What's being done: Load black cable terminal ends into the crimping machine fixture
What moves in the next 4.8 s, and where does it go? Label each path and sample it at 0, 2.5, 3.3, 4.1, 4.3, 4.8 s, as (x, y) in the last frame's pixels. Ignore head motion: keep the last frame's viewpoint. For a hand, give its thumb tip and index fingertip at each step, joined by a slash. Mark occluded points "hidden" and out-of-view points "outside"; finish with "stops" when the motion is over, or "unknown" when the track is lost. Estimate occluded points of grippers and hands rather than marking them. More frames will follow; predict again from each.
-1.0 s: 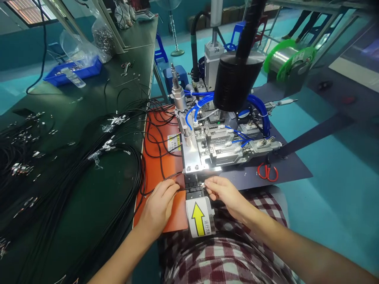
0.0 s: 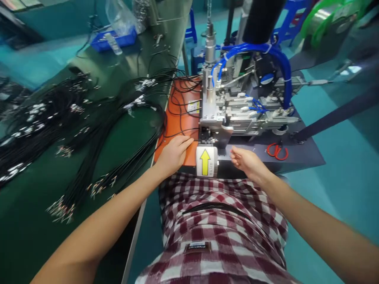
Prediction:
left hand: (185, 148)/(195, 141) (189, 156)/(192, 156) (210, 136)/(215, 133) (211, 135)/(215, 131) (211, 134)/(214, 130) (211, 132)/(213, 129)
right hand: (231, 147)/(231, 153) (207, 151)/(212, 158) (221, 129)/(220, 140) (222, 136)/(218, 132) (222, 138)/(217, 130) (219, 144)/(216, 132)

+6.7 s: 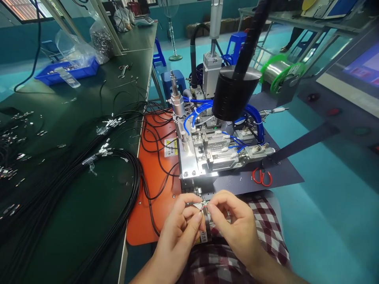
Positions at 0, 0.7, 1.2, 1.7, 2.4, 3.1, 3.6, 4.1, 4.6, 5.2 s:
black cable with stripped wire ends: (151, 210) (150, 210) (153, 209) (153, 208) (152, 218) (150, 211) stops
left hand: (201, 213)/(202, 205) (202, 207)/(200, 214) (202, 206)/(201, 213) (200, 207)/(200, 206) (209, 221)/(209, 219) (201, 206)/(198, 213) (200, 207)/(198, 213) (199, 205)/(198, 210) (200, 205)/(198, 213) (198, 202)/(197, 211)
right hand: (209, 207)/(211, 217) (200, 213)/(206, 222) (205, 207)/(205, 216) (200, 210)/(202, 222) (212, 210)/(214, 219) (202, 209)/(203, 213) (199, 207)/(204, 213) (199, 204)/(202, 212) (201, 204)/(204, 212) (199, 206)/(198, 205)

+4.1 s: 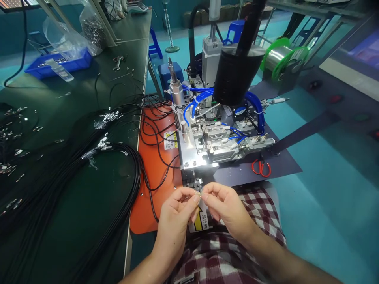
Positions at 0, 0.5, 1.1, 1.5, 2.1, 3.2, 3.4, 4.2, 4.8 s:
black cable with stripped wire ends: (152, 202) (153, 201) (152, 200) (152, 201) (153, 200) (144, 201) stops
left hand: (200, 193)/(198, 199) (200, 193)/(199, 201) (198, 191)/(198, 199) (200, 193)/(198, 198) (201, 192)/(200, 200) (192, 190)/(197, 188) stops
right hand: (199, 192)/(203, 200) (202, 193)/(205, 200) (200, 194)/(199, 194) (202, 192)/(204, 199) (204, 195)/(209, 204) (201, 177)/(206, 185) (201, 177)/(206, 185) (204, 179)/(207, 184) (205, 180)/(207, 185)

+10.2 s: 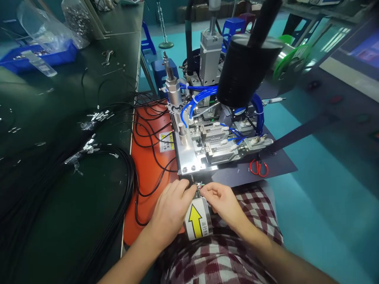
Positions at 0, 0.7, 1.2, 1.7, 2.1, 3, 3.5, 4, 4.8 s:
black cable with stripped wire ends: (136, 211) (141, 209) (140, 209) (141, 207) (143, 207) (142, 209) (142, 209) (135, 216) (142, 210)
left hand: (190, 196)/(195, 189) (181, 203)/(194, 187) (184, 200)/(195, 187) (186, 200)/(195, 188) (186, 200)/(196, 187) (185, 198)/(195, 188) (188, 198)/(195, 188) (186, 199)/(196, 187) (162, 218)/(166, 196)
right hand: (201, 190)/(203, 197) (203, 185)/(205, 190) (203, 180)/(203, 185) (203, 180)/(204, 186) (201, 178)/(205, 188) (203, 178)/(206, 190) (200, 179)/(205, 187) (200, 181)/(203, 189) (207, 179)/(205, 187)

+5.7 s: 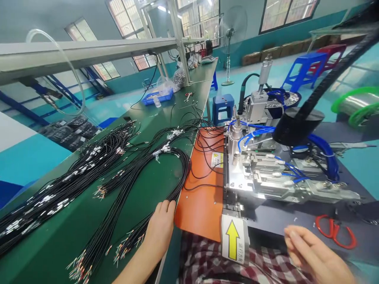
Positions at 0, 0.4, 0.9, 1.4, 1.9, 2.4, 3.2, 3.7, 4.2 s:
black cable with stripped wire ends: hidden (196, 215) (209, 197) (215, 198) (202, 199) (204, 201) (203, 196) (204, 195) (201, 198)
left hand: (167, 212)/(176, 209) (196, 202)/(190, 199) (174, 199)/(173, 191) (184, 197)/(183, 186) (233, 234)/(239, 228) (253, 227)/(253, 236) (248, 212)/(252, 225) (246, 211)/(247, 221) (245, 214)/(247, 218)
right hand: (285, 234)/(283, 239) (214, 231)/(203, 221) (234, 223)/(226, 228) (247, 236)/(249, 244) (248, 229)/(252, 233) (257, 220)/(257, 225) (253, 210)/(251, 220) (251, 210)/(250, 221) (246, 214)/(247, 224)

